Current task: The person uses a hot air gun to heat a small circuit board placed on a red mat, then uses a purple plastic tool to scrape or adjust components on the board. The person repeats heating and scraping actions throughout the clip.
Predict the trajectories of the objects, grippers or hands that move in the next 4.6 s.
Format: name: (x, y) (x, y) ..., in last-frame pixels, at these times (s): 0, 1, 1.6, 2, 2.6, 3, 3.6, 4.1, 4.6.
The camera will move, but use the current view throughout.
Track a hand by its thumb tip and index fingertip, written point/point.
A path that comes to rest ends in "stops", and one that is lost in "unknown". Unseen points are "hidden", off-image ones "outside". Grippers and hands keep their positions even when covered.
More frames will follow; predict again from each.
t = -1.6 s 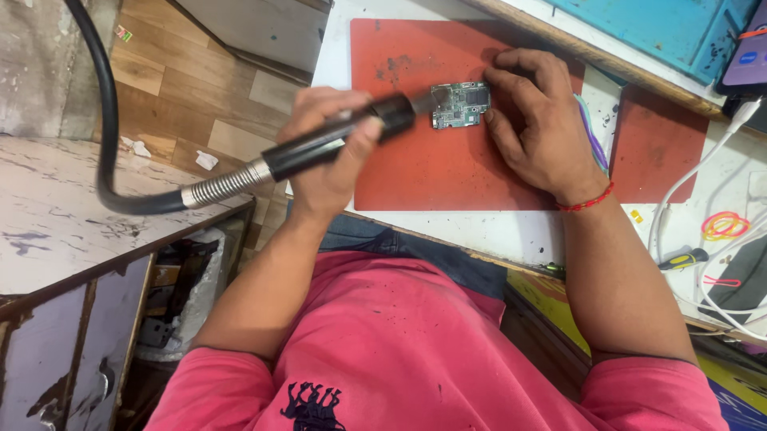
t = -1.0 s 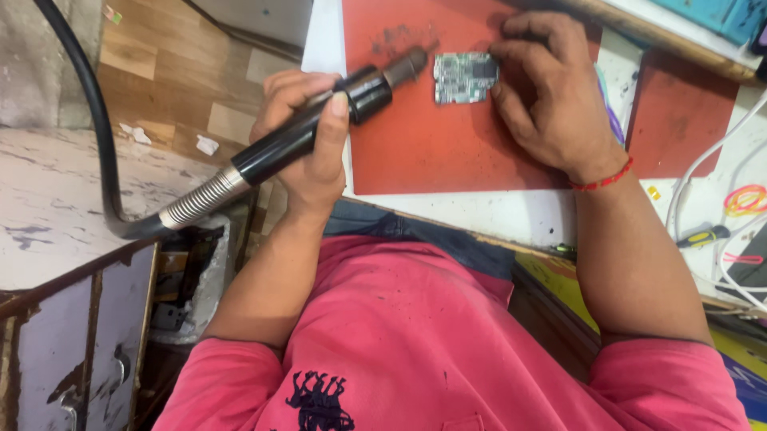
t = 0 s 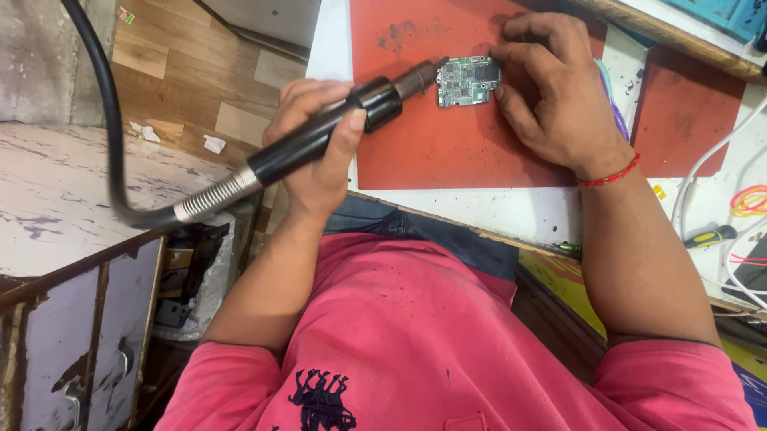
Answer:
black hot air gun: (318, 134) (324, 126) (340, 147) (340, 130) (329, 129) (339, 145) (331, 132) (332, 134) (343, 149)
left hand: (370, 129)/(358, 104) (381, 123)/(360, 93) (387, 130)/(368, 95) (398, 128)/(376, 92) (390, 126)/(368, 92) (390, 128)/(369, 94) (389, 131)/(368, 97) (384, 127)/(364, 98) (391, 136)/(373, 106)

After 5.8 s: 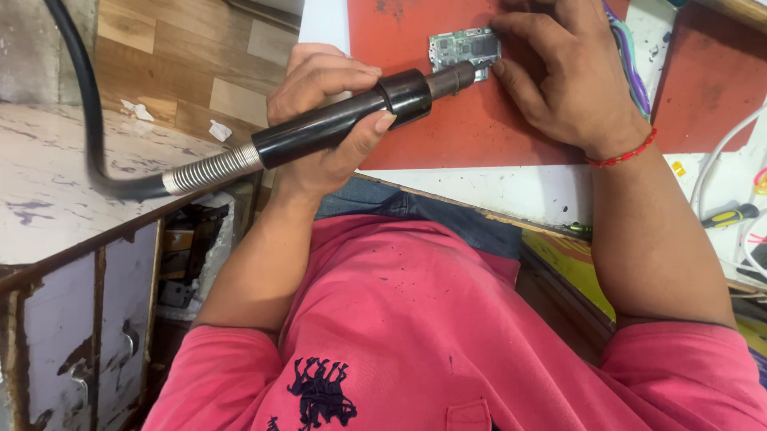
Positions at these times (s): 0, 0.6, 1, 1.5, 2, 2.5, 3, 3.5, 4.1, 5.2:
black hot air gun: (334, 123) (325, 100) (338, 121) (337, 121) (329, 117) (337, 110) (335, 101) (362, 121) (344, 114) (313, 108)
left hand: (386, 101)/(361, 68) (393, 103)/(366, 67) (390, 103)/(366, 69) (385, 102)/(364, 73) (384, 105)/(361, 71) (397, 108)/(374, 73) (399, 106)/(376, 71) (418, 115)/(395, 75) (393, 104)/(377, 58) (355, 100)/(357, 65)
right hand: (511, 69)/(510, 32) (510, 74)/(510, 39) (514, 69)/(514, 30) (520, 63)/(521, 26) (521, 65)/(524, 27) (516, 79)/(515, 43) (514, 83)/(514, 46) (506, 84)/(508, 40) (502, 91)/(498, 43) (498, 81)/(500, 41)

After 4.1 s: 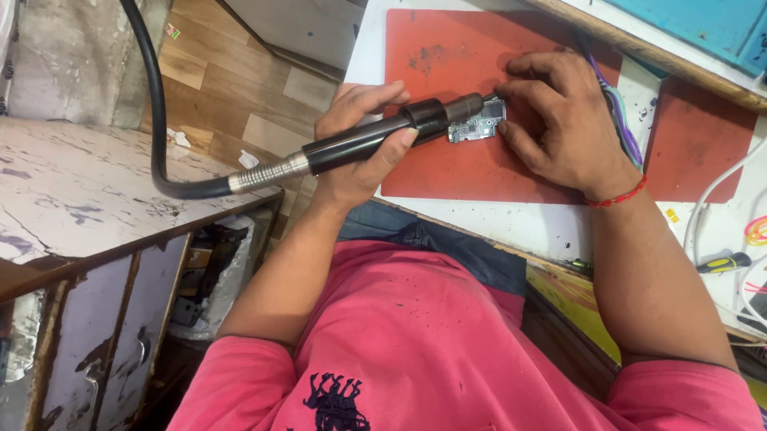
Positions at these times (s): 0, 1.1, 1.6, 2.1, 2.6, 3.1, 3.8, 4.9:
black hot air gun: (369, 140) (343, 134) (322, 122) (361, 151) (339, 119) (363, 147) (357, 146) (348, 125)
left hand: (412, 134)/(400, 95) (380, 129)/(383, 100) (340, 118)/(354, 90) (405, 137)/(393, 111) (385, 118)/(371, 96) (408, 138)/(396, 108) (411, 148)/(400, 118) (398, 127)/(386, 102)
right hand: (507, 127)/(504, 87) (504, 119)/(505, 86) (505, 121)/(508, 89) (504, 120)/(506, 85) (507, 118)/(512, 88) (510, 111)/(513, 78) (509, 112)/(517, 81) (507, 119)/(508, 86)

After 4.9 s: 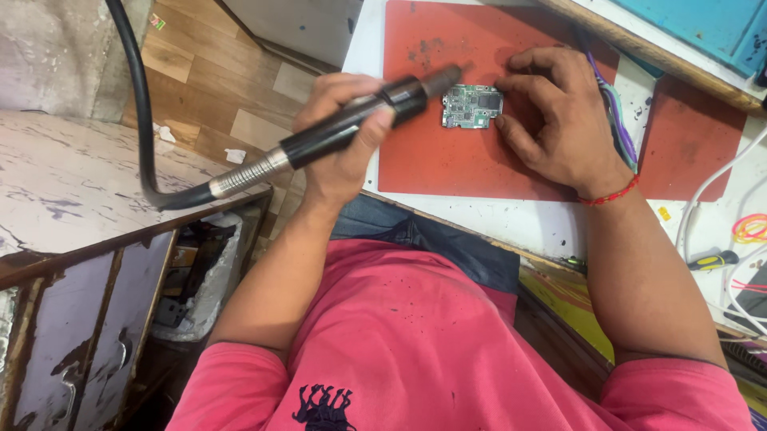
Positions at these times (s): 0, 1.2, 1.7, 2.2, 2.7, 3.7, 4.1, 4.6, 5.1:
black hot air gun: (348, 127) (354, 141) (349, 133) (353, 135) (347, 133) (360, 138) (365, 144) (375, 148) (377, 147)
left hand: (398, 130)/(386, 105) (399, 126)/(387, 101) (399, 130)/(386, 105) (407, 128)/(391, 101) (399, 130)/(385, 107) (413, 142)/(398, 111) (414, 143)/(401, 113) (424, 147)/(411, 118) (426, 149)/(412, 120)
right hand: (504, 123)/(506, 90) (501, 125)/(500, 90) (502, 118)/(500, 84) (510, 106)/(512, 75) (515, 105)/(508, 71) (522, 111)/(522, 76) stops

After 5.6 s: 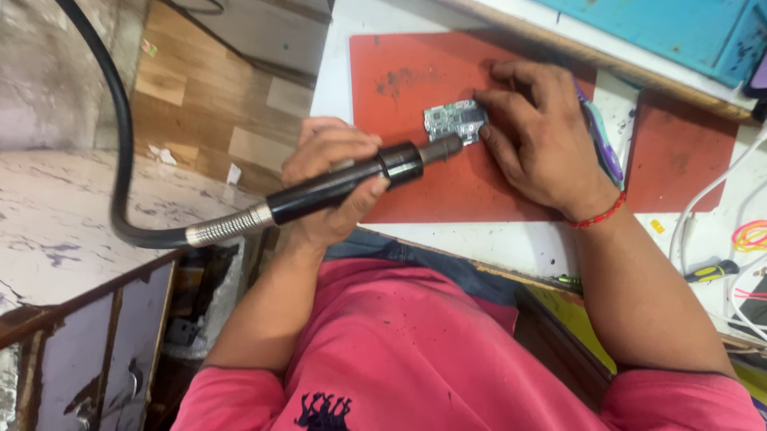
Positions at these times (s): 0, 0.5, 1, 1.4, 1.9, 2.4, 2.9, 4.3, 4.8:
black hot air gun: (338, 187) (324, 183) (332, 177) (346, 184) (341, 184) (345, 195) (351, 199) (350, 188) (357, 187)
left hand: (377, 168)/(360, 139) (365, 161)/(347, 137) (377, 166)/(358, 140) (388, 170)/(368, 141) (383, 167)/(365, 140) (385, 172)/(368, 147) (390, 183)/(372, 154) (392, 180)/(377, 148) (395, 172)/(377, 142)

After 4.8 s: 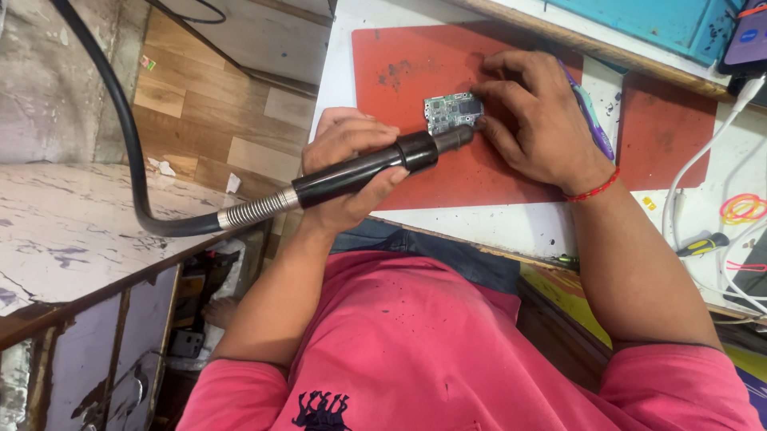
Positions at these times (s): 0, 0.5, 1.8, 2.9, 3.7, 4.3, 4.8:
black hot air gun: (360, 172) (334, 165) (340, 151) (323, 153) (339, 163) (336, 158) (336, 152)
left hand: (397, 157)/(379, 128) (370, 143)/(353, 121) (390, 148)/(371, 121) (376, 150)/(360, 125) (380, 154)/(364, 126) stops

